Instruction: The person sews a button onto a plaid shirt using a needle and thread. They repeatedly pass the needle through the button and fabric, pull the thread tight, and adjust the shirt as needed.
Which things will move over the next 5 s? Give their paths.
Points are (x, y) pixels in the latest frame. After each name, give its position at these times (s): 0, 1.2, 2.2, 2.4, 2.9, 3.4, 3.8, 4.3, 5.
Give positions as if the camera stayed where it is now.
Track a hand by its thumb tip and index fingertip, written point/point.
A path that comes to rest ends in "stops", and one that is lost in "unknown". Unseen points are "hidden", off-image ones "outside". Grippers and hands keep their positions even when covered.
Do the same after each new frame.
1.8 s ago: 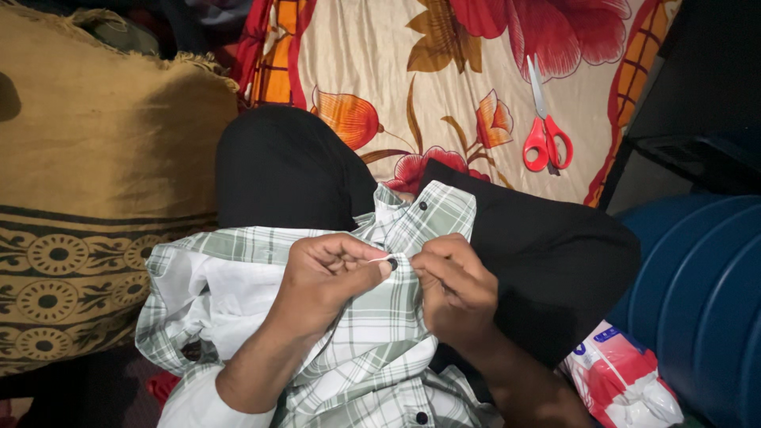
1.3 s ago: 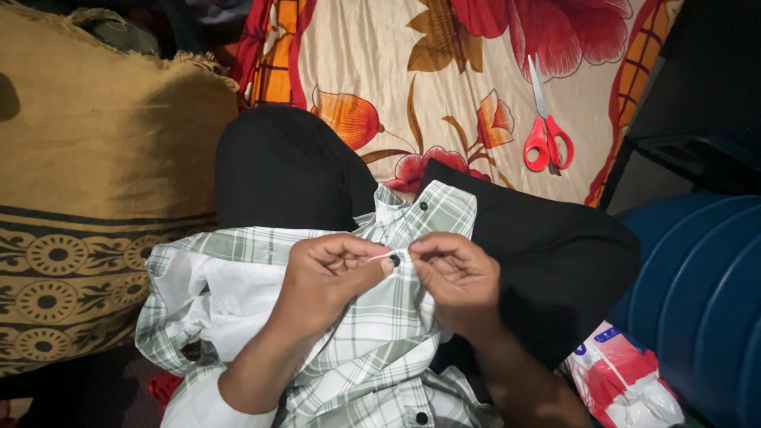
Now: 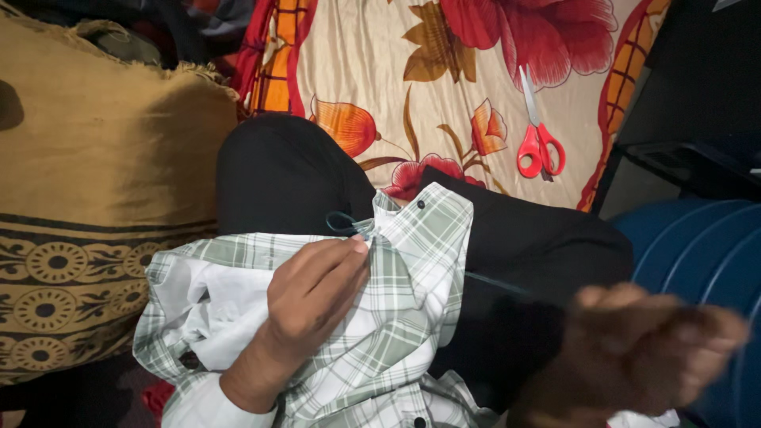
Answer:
sewing needle with thread: (583, 307) (388, 278) (400, 293) (399, 298) (401, 293) hidden hidden hidden hidden
small black button: hidden (384, 259) hidden hidden hidden (334, 213) hidden hidden hidden
left hand: (368, 262)/(360, 248) (371, 272)/(372, 253) (388, 310)/(389, 284) (383, 316)/(384, 290) (384, 313)/(387, 286) (319, 230)/(318, 218) (353, 297)/(364, 282) (367, 296)/(371, 279) (366, 298)/(373, 293)
right hand: (655, 331)/(694, 325) (393, 293)/(394, 294) (400, 297)/(406, 290) (403, 307)/(408, 300) (402, 295)/(410, 293) (426, 397)/(411, 374) (446, 236)/(445, 213) (388, 335)/(404, 306) (468, 238)/(458, 217)

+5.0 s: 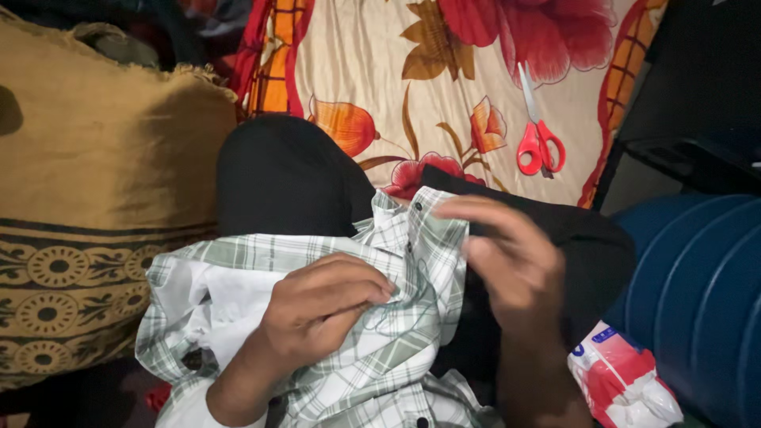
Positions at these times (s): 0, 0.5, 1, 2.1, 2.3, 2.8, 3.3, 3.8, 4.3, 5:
sewing needle with thread: hidden (399, 284) (422, 200) (505, 95) (516, 90) (419, 182) (412, 269) (411, 280) (409, 285) (406, 273)
small black button: hidden hidden (403, 291) (397, 283) (397, 282) (412, 303) (408, 303) (405, 299) (403, 296) (395, 285)
left hand: (372, 299)/(380, 293) (385, 297)/(390, 286) (388, 299)/(394, 283) (385, 293)/(390, 273) (383, 294)/(387, 278) (397, 313)/(403, 295) (393, 314)/(400, 295) (392, 310)/(398, 292) (391, 305)/(394, 289) (385, 290)/(388, 277)
right hand: (474, 239)/(464, 219) (408, 278)/(400, 274) (464, 175)/(451, 182) (509, 96)/(508, 90) (523, 93)/(521, 85) (447, 185)/(434, 183) (424, 261)/(419, 261) (426, 270)/(419, 268) (411, 279)/(415, 274) (408, 271)/(414, 267)

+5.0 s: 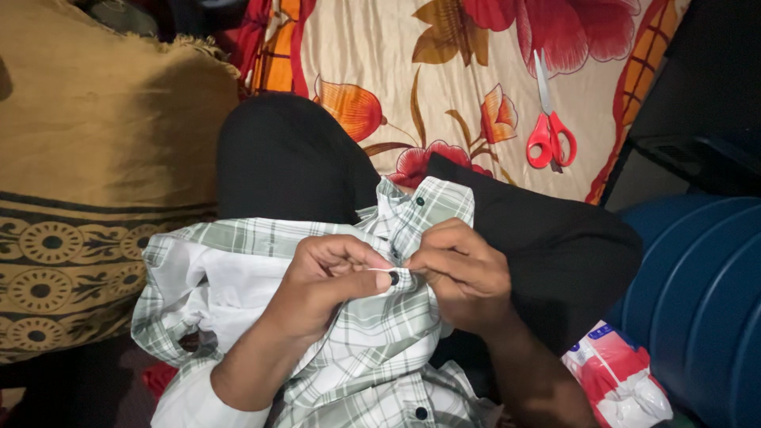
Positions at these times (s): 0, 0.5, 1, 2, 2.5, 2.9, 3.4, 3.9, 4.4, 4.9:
sewing needle with thread: (404, 266) (408, 265) (404, 264) (405, 262) (401, 262) (404, 257) (404, 265) (404, 274) (461, 303) (667, 355)
small black button: (392, 278) (396, 277) (392, 275) (391, 270) (388, 270) (396, 270) (392, 258) hidden hidden hidden
left hand: (382, 283)/(385, 270) (385, 283)/(387, 269) (381, 279)/(382, 267) (383, 276)/(382, 264) (379, 273)/(380, 263) (387, 274)/(388, 263) (384, 271)/(382, 256) (395, 288)/(393, 274) (369, 263)/(359, 248) (361, 265)/(360, 249)
right hand: (406, 264)/(412, 260) (410, 266)/(413, 261) (408, 263)/(412, 260) (410, 263)/(412, 260) (414, 263)/(410, 262) (409, 267)/(409, 259) (430, 251)/(453, 231) (416, 285)/(410, 283) (482, 339)/(494, 328) (731, 364)/(731, 369)

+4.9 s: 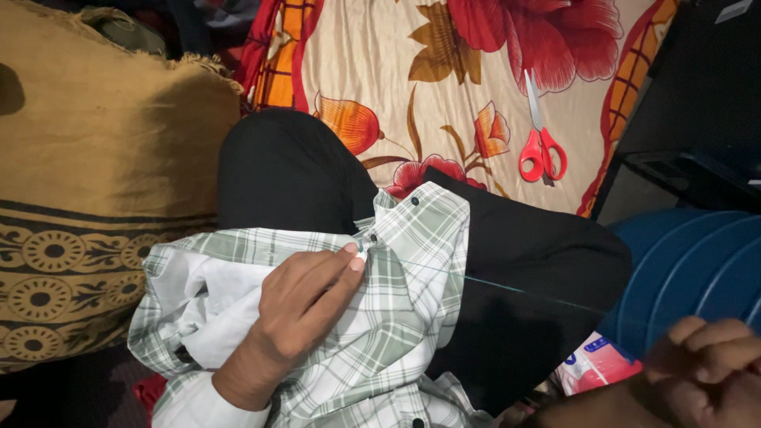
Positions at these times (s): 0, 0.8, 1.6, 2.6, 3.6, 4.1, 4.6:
sewing needle with thread: (660, 363) (643, 307) (406, 305) (398, 275) hidden hidden (386, 264)
small black button: hidden hidden (384, 256) hidden hidden hidden (386, 276)
left hand: (359, 272)/(359, 256) (376, 287)/(376, 269) (372, 269)/(372, 250) (372, 289)/(379, 269) (353, 273)/(360, 249) (361, 277)/(371, 271) (374, 284)/(375, 271)
right hand: (722, 372)/(723, 377) (732, 277)/(711, 289) (427, 287)/(429, 278) (406, 286)/(402, 280) (390, 334)/(403, 318) (430, 249)/(416, 236) (397, 259)/(389, 264)

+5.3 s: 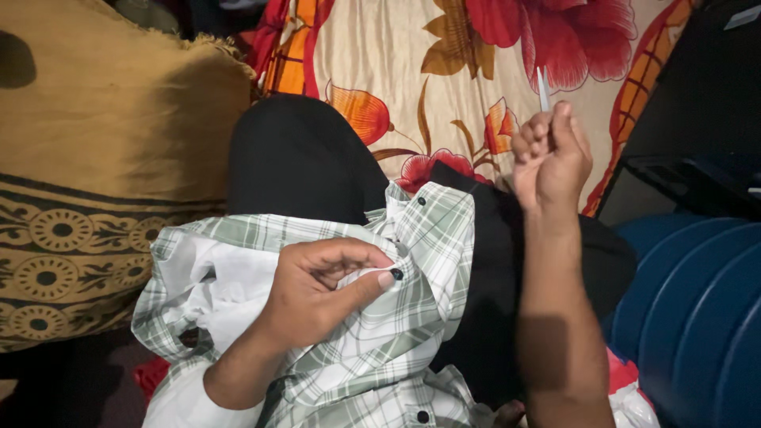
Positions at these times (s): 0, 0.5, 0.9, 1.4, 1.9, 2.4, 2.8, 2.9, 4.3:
sewing needle with thread: (554, 109) (556, 105) (438, 179) (402, 261) (408, 271) (409, 270) (409, 263) (409, 263) (406, 275)
small black button: (397, 275) (401, 282) (405, 292) (406, 292) (403, 286) (399, 279) (399, 273) (398, 273) hidden
left hand: (383, 284)/(388, 267) (391, 288)/(394, 276) (391, 301)/(395, 284) (392, 304)/(395, 288) (389, 296)/(392, 281) (387, 288)/(389, 275) (387, 280)/(388, 271) (387, 279)/(388, 270) (394, 285)/(393, 271)
right hand: (569, 106)/(556, 113) (562, 93)/(564, 94) (451, 182)/(452, 179) (413, 256)/(409, 255) (414, 265)/(412, 262) (407, 267)/(413, 266) (409, 269)/(410, 265) (409, 269)/(410, 264) (407, 281)/(413, 284)

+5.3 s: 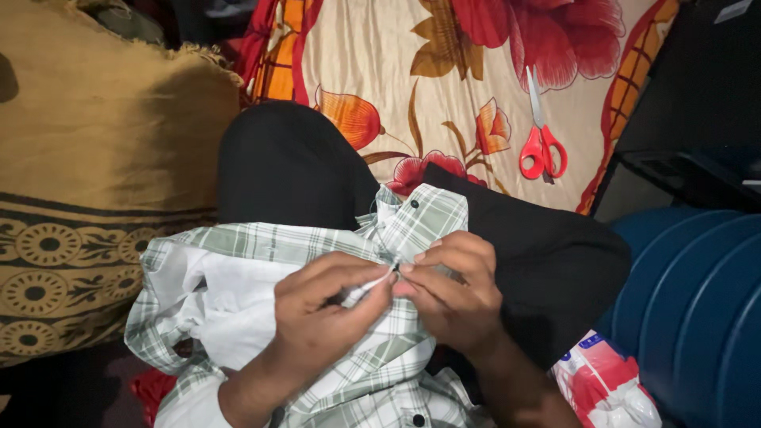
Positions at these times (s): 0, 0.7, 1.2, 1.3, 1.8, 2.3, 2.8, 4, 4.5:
sewing needle with thread: (397, 272) (619, 349) (677, 361) (675, 356) (435, 311) (394, 279) (395, 281) (401, 301) hidden
small black button: (395, 267) (372, 244) (364, 238) (368, 242) (382, 268) (387, 267) (390, 270) hidden hidden
left hand: (389, 283)/(383, 268) (366, 260)/(359, 249) (358, 248)/(353, 241) (360, 252)/(356, 243) (368, 281)/(368, 260) (373, 285)/(374, 264) (377, 285)/(377, 270) (396, 313)/(389, 296) (369, 322)/(382, 305)
right hand: (391, 284)/(408, 276) (660, 335)/(682, 335) (741, 339)/(754, 340) (740, 333)/(749, 331) (453, 313)/(454, 304) (400, 302)/(400, 285) (402, 301)/(399, 284) (398, 311)/(404, 302) (421, 282)/(406, 262)

